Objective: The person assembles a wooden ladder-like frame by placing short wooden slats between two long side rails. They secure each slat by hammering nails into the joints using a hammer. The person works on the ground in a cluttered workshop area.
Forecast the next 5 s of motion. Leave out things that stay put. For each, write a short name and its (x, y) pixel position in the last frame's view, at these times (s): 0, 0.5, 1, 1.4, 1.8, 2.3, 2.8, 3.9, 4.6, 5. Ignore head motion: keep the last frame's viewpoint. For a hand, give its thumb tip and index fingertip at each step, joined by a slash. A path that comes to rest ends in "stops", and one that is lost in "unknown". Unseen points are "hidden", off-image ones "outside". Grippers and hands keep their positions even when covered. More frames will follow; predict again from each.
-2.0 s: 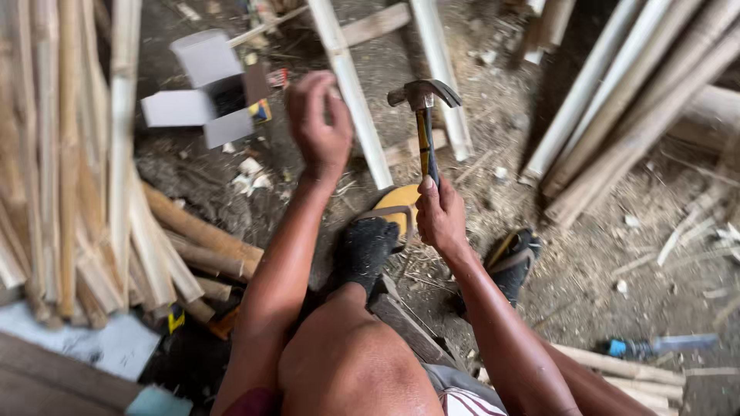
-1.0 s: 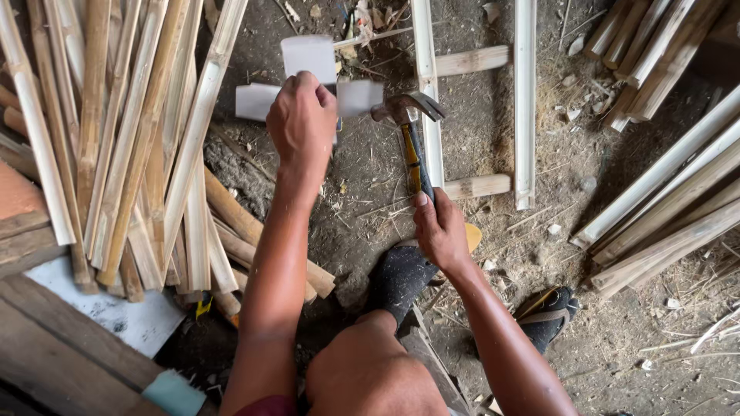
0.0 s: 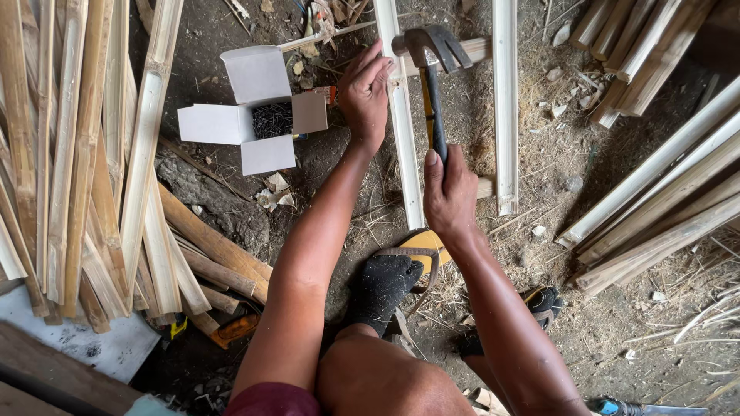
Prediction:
claw hammer with yellow and black handle: (434, 113) (448, 107) (468, 110) (463, 127) (453, 119) (402, 149) (384, 163) (541, 131) (585, 101) (555, 92)
left hand: (389, 67)/(389, 59) (385, 71)/(391, 60) (417, 97)/(380, 41) (418, 97)/(378, 40) (416, 93)/(377, 35) (311, 142)/(311, 134) (282, 121)/(285, 122) (521, 43)/(520, 45) (521, 67)/(517, 40) (508, 76)/outside
right hand: (433, 154)/(431, 167) (444, 155)/(441, 172) (457, 158)/(448, 164) (446, 158)/(443, 158) (445, 149)/(440, 155) (403, 198)/(402, 205) (387, 203)/(389, 216) (530, 165)/(516, 181) (570, 146)/(555, 161) (548, 137)/(534, 150)

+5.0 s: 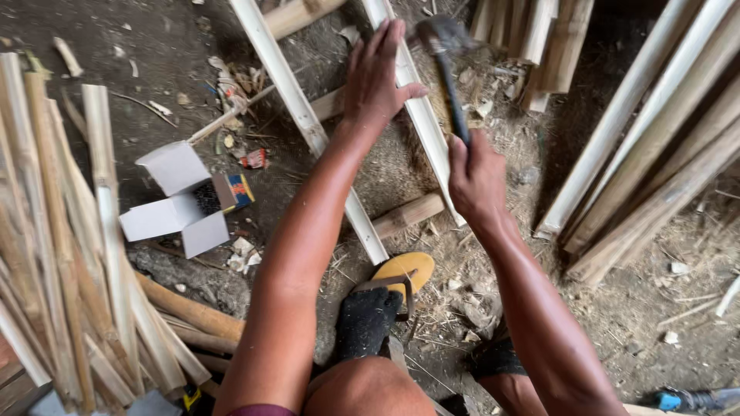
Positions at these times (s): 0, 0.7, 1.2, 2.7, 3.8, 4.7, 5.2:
claw hammer with yellow and black handle: (453, 98) (454, 111) (456, 121) (355, 146) (398, 40) (415, 2) outside
left hand: (424, 87)/(396, 14) (426, 94)/(398, 23) (414, 84)/(383, 24) (251, 102)/(251, 105) outside (374, 12)/outside (382, 14)/outside
right hand: (461, 143)/(456, 155) (461, 145)/(464, 156) (456, 153)/(458, 166) (366, 185)/(370, 200) (403, 85)/(406, 109) (420, 69)/(420, 93) (409, 50)/(408, 65)

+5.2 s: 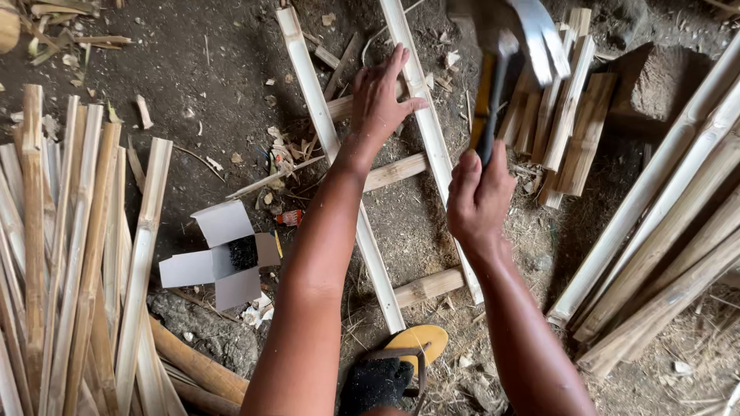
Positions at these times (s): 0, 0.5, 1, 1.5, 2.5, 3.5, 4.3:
claw hammer with yellow and black handle: (486, 106) (452, 104) (381, 216) (318, 270) (384, 212) (359, 144) (382, 141)
left hand: (425, 106)/(394, 43) (429, 97)/(405, 38) (250, 239)/(249, 235) (268, 231)/(271, 236) (331, 161)/(328, 146) (318, 120)/(315, 115) (339, 116)/(306, 112)
right hand: (470, 147)/(462, 156) (452, 134)/(451, 158) (388, 246)/(388, 261) (333, 303)/(343, 313) (391, 243)/(394, 257) (370, 181)/(382, 198) (387, 174)/(394, 193)

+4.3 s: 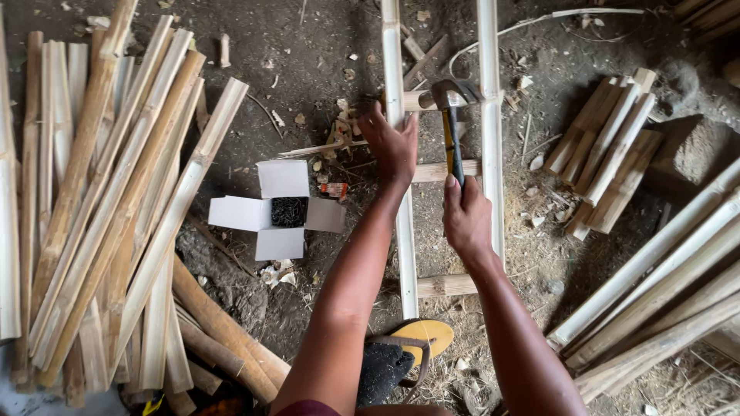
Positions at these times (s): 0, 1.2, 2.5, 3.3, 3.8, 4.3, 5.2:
claw hammer with yellow and black handle: (452, 144) (502, 161) (647, 370) outside (579, 337) (366, 226) (375, 238)
left hand: (407, 116)/(378, 104) (453, 140)/(425, 120) (617, 304)/(628, 267) (662, 412)/(671, 382) (550, 292)/(540, 293) (404, 206)/(382, 182) (625, 164)/(571, 123)
right hand: (450, 175)/(446, 196) (488, 185)/(484, 183) outside outside (605, 405)/(588, 403) (366, 274)/(380, 240) (642, 194)/(660, 191)

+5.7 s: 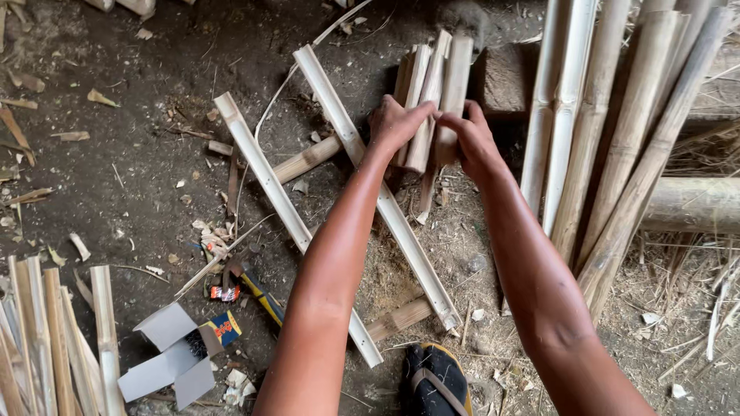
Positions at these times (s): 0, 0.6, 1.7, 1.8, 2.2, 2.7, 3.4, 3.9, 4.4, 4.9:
ladder-like bamboo frame: (335, 214) (335, 214) (335, 214) (335, 214) (335, 214) (335, 214) (354, 201) (436, 141) (436, 151) (439, 176)
bundle of short bamboo slats: (431, 104) (323, 124) (151, 381) (155, 374) (167, 359) (140, 367) (122, 394) stops
short bamboo slat: hidden hidden hidden hidden hidden hidden (324, 243) (363, 199) (376, 221) (349, 228)
short bamboo slat: hidden hidden hidden hidden hidden hidden (311, 261) (348, 212) (362, 232) (338, 245)
left hand: (434, 108)/(383, 94) (285, 129)/(305, 125) outside outside outside outside (316, 235)/(318, 230) (369, 199)/(354, 200) (379, 215)/(373, 218) (350, 220)/(346, 220)
right hand: (442, 120)/(449, 112) (288, 152)/(296, 102) outside/(143, 396) outside/(158, 383) (158, 405)/(164, 377) outside/(122, 383) (389, 220)/(395, 191) (475, 190)/(488, 160) (478, 193)/(490, 159) (484, 200)/(492, 169)

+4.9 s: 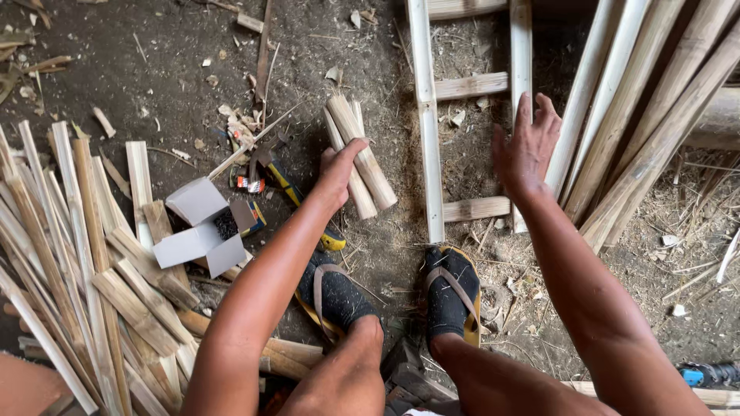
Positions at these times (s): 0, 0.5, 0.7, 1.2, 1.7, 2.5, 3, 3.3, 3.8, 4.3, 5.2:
short bamboo slat: (362, 150) (356, 165) (367, 201) (379, 202) (382, 209) (385, 232) (385, 232) (385, 232) (385, 232) (385, 232) hidden
short bamboo slat: (349, 168) (296, 200) (285, 220) (307, 224) (307, 235) (350, 112) (358, 119) stops
short bamboo slat: hidden (293, 186) (284, 223) (313, 224) (312, 232) (289, 154) (322, 97) (332, 46) (343, 26) (371, 40) (371, 40)
long split bamboo rail: (580, 98) (580, 98) (580, 98) (580, 98) (580, 98) (580, 98) (580, 98) (580, 98) (580, 98) (580, 98) (581, 133)
left hand: (364, 139)/(359, 141) (303, 179)/(303, 178) (289, 204)/(277, 198) (320, 224)/(311, 222) (315, 233)/(306, 222) (293, 143)/(292, 141) (299, 99)/(294, 98) (304, 71)/(276, 44) (326, 54)/(317, 32) (567, 143)/(568, 136) (596, 120)/(601, 126)
right hand: (508, 126)/(522, 90) (371, 202)/(372, 175) (379, 217)/(372, 198) (408, 249)/(403, 221) (402, 227)/(399, 210) (357, 114)/(348, 101) (370, 101)/(369, 98) (376, 54)/(366, 29) (398, 46)/(402, 17) (591, 151)/(610, 148) (641, 122)/(627, 112)

